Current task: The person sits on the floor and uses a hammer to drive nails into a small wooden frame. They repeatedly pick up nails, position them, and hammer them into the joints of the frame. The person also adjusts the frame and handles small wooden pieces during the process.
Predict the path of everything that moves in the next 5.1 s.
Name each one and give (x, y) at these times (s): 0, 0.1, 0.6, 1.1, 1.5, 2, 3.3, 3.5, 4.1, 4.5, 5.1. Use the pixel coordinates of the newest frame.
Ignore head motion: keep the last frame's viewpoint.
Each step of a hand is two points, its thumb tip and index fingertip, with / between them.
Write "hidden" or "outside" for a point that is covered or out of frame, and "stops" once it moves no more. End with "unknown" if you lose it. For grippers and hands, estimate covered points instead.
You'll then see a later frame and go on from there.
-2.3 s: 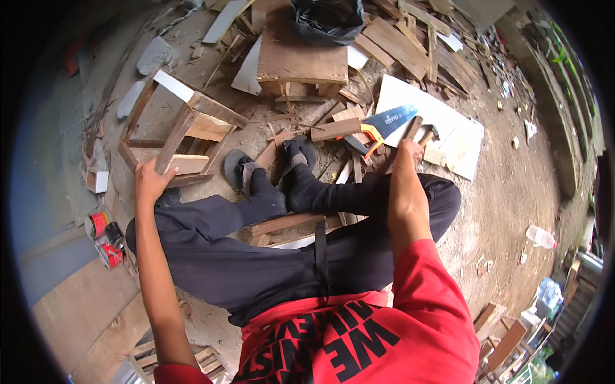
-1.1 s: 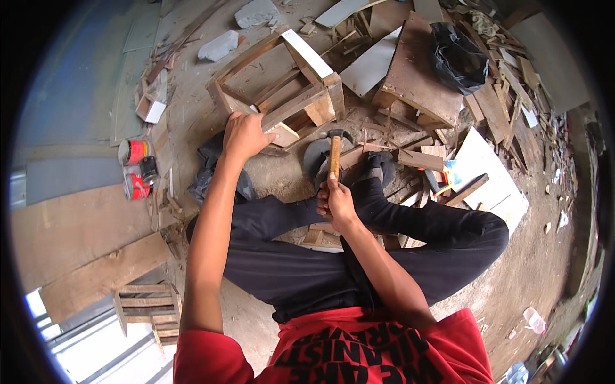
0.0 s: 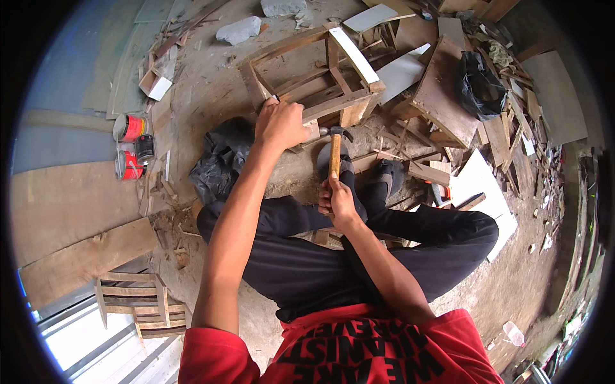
right hand: (334, 172)/(326, 187) (333, 172)/(325, 188) (336, 173)/(328, 188) (326, 181)/(311, 195) (327, 182)/(314, 199) (328, 183)/(317, 199) (329, 177)/(323, 192) (331, 179)/(326, 195) (335, 180)/(330, 196) (334, 181)/(328, 197) (331, 178)/(324, 193)

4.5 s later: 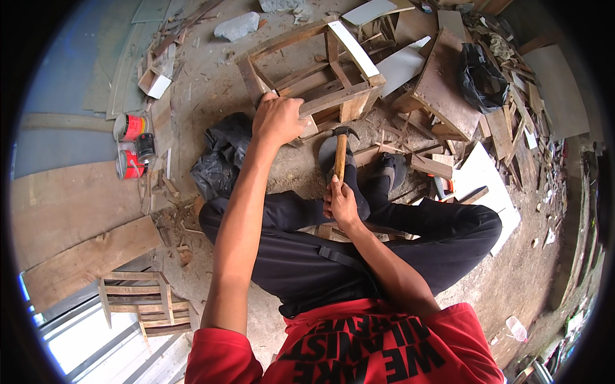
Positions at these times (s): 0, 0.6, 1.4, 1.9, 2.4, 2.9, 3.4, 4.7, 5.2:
claw hammer with wooden handle: (340, 155) (336, 152) (335, 151) (331, 147) (335, 152) (332, 151) (333, 151) (365, 164) (364, 149)
right hand: (337, 175)/(331, 191) (333, 172)/(326, 187) (331, 173)/(322, 187) (327, 172)/(318, 190) (330, 175)/(327, 190) (329, 170)/(325, 186) (327, 171)/(324, 186) (356, 175)/(348, 185) (350, 146)/(341, 149)

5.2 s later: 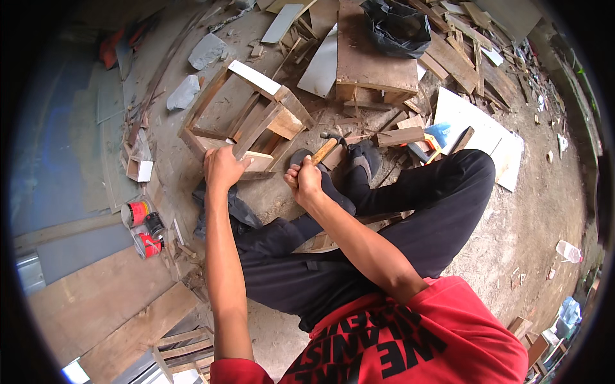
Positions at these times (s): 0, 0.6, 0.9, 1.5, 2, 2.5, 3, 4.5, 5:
claw hammer with wooden handle: (322, 153) (315, 175) (326, 160) (221, 123) (228, 139) (228, 140) (232, 128) (365, 157) (281, 174)
right hand: (308, 156)/(301, 163) (315, 185)/(318, 197) (338, 178)/(341, 186) (240, 113)/(251, 109) (239, 127)/(243, 122) (240, 126)/(245, 122) (260, 128)/(272, 121) (388, 176)/(390, 178) (297, 204)/(300, 212)

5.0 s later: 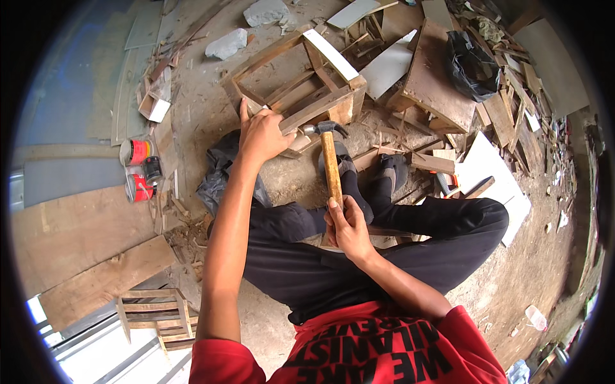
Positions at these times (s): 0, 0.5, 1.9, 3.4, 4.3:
claw hammer with wooden handle: (331, 165) (328, 160) (423, 154) (429, 158) (429, 158)
small open black plastic bag: (472, 66) (472, 66) (472, 66) (472, 66) (437, 82)
left hand: (293, 134)/(281, 122) (291, 136)/(280, 121) (291, 130)/(287, 113) (417, 130)/(412, 111) (412, 125)/(405, 105)
right hand: (332, 200)/(331, 208) (329, 193)/(330, 201) (430, 166)/(434, 155) (450, 98)/(453, 85) (437, 90)/(439, 83)

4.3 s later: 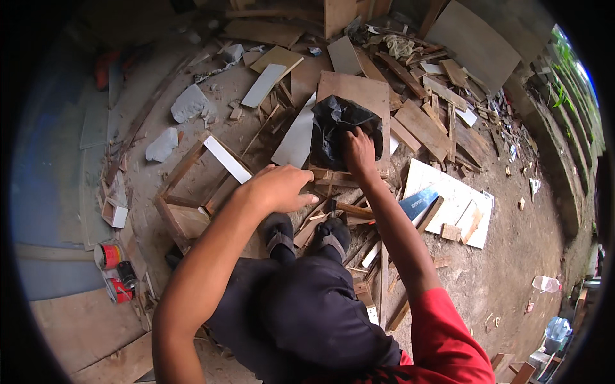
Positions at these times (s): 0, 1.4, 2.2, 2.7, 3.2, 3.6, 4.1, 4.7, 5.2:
small wooden frame with white strip: (204, 190) (214, 193) (216, 188) (216, 194) stops
small open black plastic bag: (344, 132) (324, 151) (324, 151) (324, 151) (340, 129) (341, 127) stops
left hand: (312, 201)/(306, 180) (219, 239)/(197, 225) (218, 234)/(204, 228) (213, 265)/(190, 259) (230, 251)/(216, 240) (288, 208)/(283, 189) (354, 171)/(351, 150) (330, 190)/(330, 182) (222, 257)/(224, 247)
right hand: (346, 141)/(346, 133) (214, 233)/(205, 230) (214, 237)/(209, 232) (238, 224)/(239, 216) (351, 129)/(357, 125) (357, 129)/(354, 124) (360, 127)/(360, 123) (346, 174)/(347, 186) (361, 119)/(364, 126)

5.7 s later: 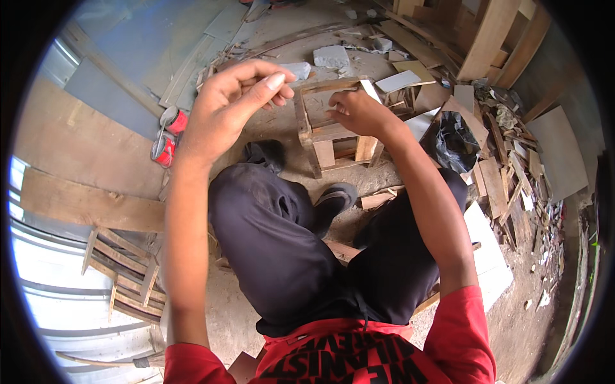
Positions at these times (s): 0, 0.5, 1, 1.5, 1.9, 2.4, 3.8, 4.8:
large crumpled dark plastic bag: (262, 156) (262, 156) (262, 156) (253, 187) (254, 187) (257, 186) stops
left hand: (278, 77)/(291, 81) (233, 147)/(232, 138) (260, 216)/(255, 216) (266, 226)/(259, 222) (267, 190)/(264, 184) (269, 191)/(264, 184) (240, 185)/(240, 182) (220, 174)/(220, 165)
right hand: (332, 113)/(334, 106) (332, 88)/(341, 89) (278, 204)/(286, 199) (292, 209)/(292, 206) (292, 205)/(294, 200) (300, 201)/(303, 198) (280, 191)/(279, 192) (244, 177)/(243, 183)

